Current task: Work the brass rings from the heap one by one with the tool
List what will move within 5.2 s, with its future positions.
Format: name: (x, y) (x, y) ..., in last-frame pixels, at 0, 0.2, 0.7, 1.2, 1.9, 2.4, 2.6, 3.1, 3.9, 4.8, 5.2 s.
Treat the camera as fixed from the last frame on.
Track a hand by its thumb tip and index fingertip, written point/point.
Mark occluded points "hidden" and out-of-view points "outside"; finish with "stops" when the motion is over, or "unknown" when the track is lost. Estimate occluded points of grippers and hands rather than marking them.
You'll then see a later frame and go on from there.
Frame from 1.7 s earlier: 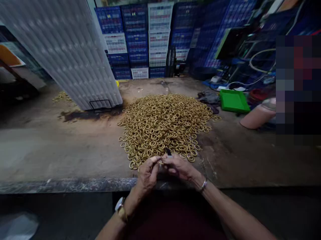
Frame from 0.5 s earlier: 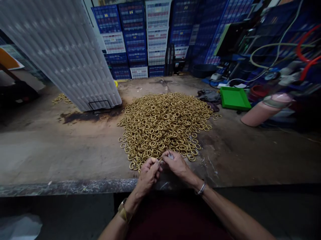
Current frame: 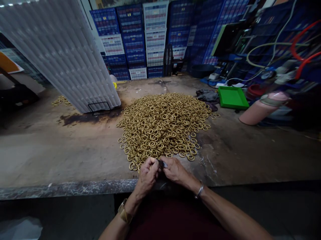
small dark-bladed trimming tool: (163, 165) (165, 158) (169, 142) (171, 149) (166, 156) (165, 155) (166, 155) (166, 156) (166, 155) (169, 156) (161, 166)
left hand: (158, 161)/(158, 167) (159, 164)/(159, 170) (152, 160)/(153, 159) (153, 159)/(153, 162) (156, 162)/(156, 163) (156, 162)/(157, 165) (156, 162)/(156, 165) (154, 161)/(154, 164) (155, 161)/(157, 165) (156, 161)/(157, 167) (156, 163)/(156, 169)
right hand: (165, 167)/(162, 168) (168, 162)/(165, 163) (166, 142)/(166, 139) (163, 149)/(163, 152) (157, 158)/(161, 162) (158, 158)/(160, 163) (158, 157)/(161, 161) (158, 161)/(159, 163) (157, 158)/(158, 160) (162, 157)/(162, 161) (162, 167)/(159, 169)

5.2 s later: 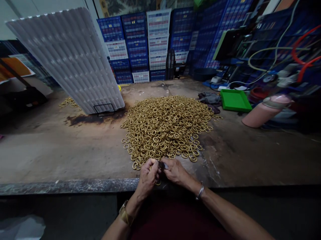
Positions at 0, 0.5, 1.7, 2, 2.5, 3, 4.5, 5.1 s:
small dark-bladed trimming tool: (164, 166) (159, 152) (160, 159) (161, 157) (162, 157) (163, 158) (163, 162) (162, 162)
handful of brass rings: hidden (148, 175) hidden hidden hidden hidden (139, 170) hidden
left hand: (160, 162)/(159, 169) (150, 161)/(151, 166) (151, 161)/(152, 165) (151, 161)/(153, 164) (152, 162)/(152, 167) (150, 162)/(150, 166) (141, 161)/(142, 159) (150, 163)/(151, 167)
right hand: (164, 167)/(162, 170) (158, 153)/(158, 151) (154, 159)/(155, 163) (153, 158)/(155, 164) (154, 160)/(155, 163) (156, 160)/(156, 162) (160, 163)/(159, 163) (156, 161)/(156, 163)

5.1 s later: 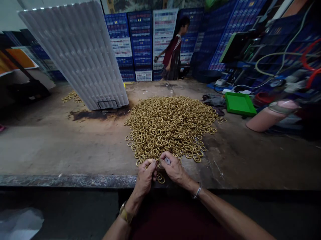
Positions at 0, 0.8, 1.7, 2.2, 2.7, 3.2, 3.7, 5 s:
small dark-bladed trimming tool: (167, 161) (167, 158) (162, 166) (164, 162) (165, 164) (164, 162) (175, 161) (191, 163)
handful of brass rings: hidden hidden hidden hidden (145, 172) (147, 177) (157, 177) hidden
left hand: (156, 161)/(156, 165) (157, 162)/(158, 168) (157, 162)/(156, 169) (156, 165)/(156, 172) (147, 162)/(147, 163) (149, 165)/(150, 167) (164, 172)/(167, 166) unknown
right hand: (161, 160)/(161, 161) (160, 158)/(161, 163) (164, 169)/(162, 170) (165, 166)/(163, 167) (163, 167)/(163, 164) (166, 165)/(164, 163) (167, 167)/(170, 167) (181, 167)/(182, 171)

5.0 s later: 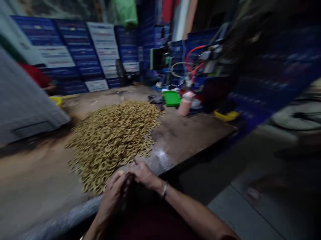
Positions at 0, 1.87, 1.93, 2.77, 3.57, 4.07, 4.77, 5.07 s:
small dark-bladed trimming tool: (136, 163) (132, 162) (133, 162) (128, 170) (128, 177) (127, 172) (115, 176) (118, 172)
handful of brass rings: hidden hidden hidden (121, 184) (118, 183) (105, 194) (90, 205) hidden
brass ring: hidden hidden hidden hidden hidden hidden (115, 186) (112, 180)
right hand: (127, 170)/(129, 174) (133, 164)/(132, 161) (133, 165)/(132, 162) (120, 176)/(123, 181) (125, 181)/(125, 185) (128, 176)/(124, 175) (117, 179)/(114, 178) (115, 175)/(114, 176)

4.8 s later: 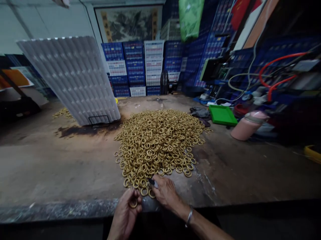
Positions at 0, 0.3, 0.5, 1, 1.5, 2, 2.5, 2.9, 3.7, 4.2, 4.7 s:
small dark-bladed trimming tool: (153, 182) (158, 181) (164, 180) (165, 178) (160, 187) (160, 189) (157, 187) (154, 189) (163, 183) (165, 180) (158, 192)
brass ring: (152, 193) (153, 186) (155, 183) (157, 185) (156, 187) (156, 188) hidden hidden hidden hidden hidden
left hand: (135, 188)/(136, 194) (152, 182)/(152, 184) (154, 183)/(155, 187) (156, 183)/(157, 193) (154, 184)/(156, 192) (155, 183)/(155, 192) (134, 185)/(136, 189) (133, 188)/(134, 193) (153, 192)/(155, 194) (153, 188)/(153, 195) (153, 191)/(152, 201)
right hand: (155, 187)/(152, 184) (156, 183)/(154, 183) (155, 181)/(157, 185) (157, 179)/(158, 183) (160, 190)/(157, 193) (161, 192)/(157, 194) (156, 190)/(155, 187) (157, 192)/(153, 188) (154, 185)/(157, 189) (158, 184)/(159, 188) (160, 195)/(156, 198)

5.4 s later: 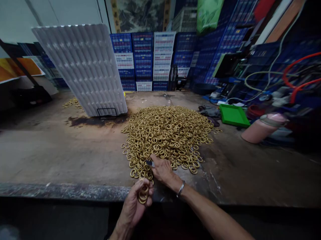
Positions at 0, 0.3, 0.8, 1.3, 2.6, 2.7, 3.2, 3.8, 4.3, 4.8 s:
small dark-bladed trimming tool: (150, 163) (155, 162) (163, 164) (165, 161) (159, 151) (156, 150) (159, 152) (163, 162) (163, 162) (157, 172)
handful of brass rings: (143, 195) (145, 186) hidden hidden (145, 183) (144, 183) (144, 179) hidden hidden hidden
left hand: (144, 181)/(147, 182) (148, 174)/(148, 177) (156, 168)/(155, 172) (153, 168)/(154, 173) (148, 169)/(149, 175) (146, 168)/(148, 172) (149, 167)/(148, 167) (153, 164)/(154, 168) (154, 167)/(154, 173) (151, 167)/(152, 172)
right hand: (152, 166)/(150, 160) (155, 165)/(153, 162) (155, 165)/(158, 168) (158, 163)/(159, 168) (159, 153)/(158, 151) (155, 151)/(156, 150) (158, 153)/(157, 155) (155, 163)/(158, 168) (155, 164)/(157, 168) (157, 174)/(158, 178)

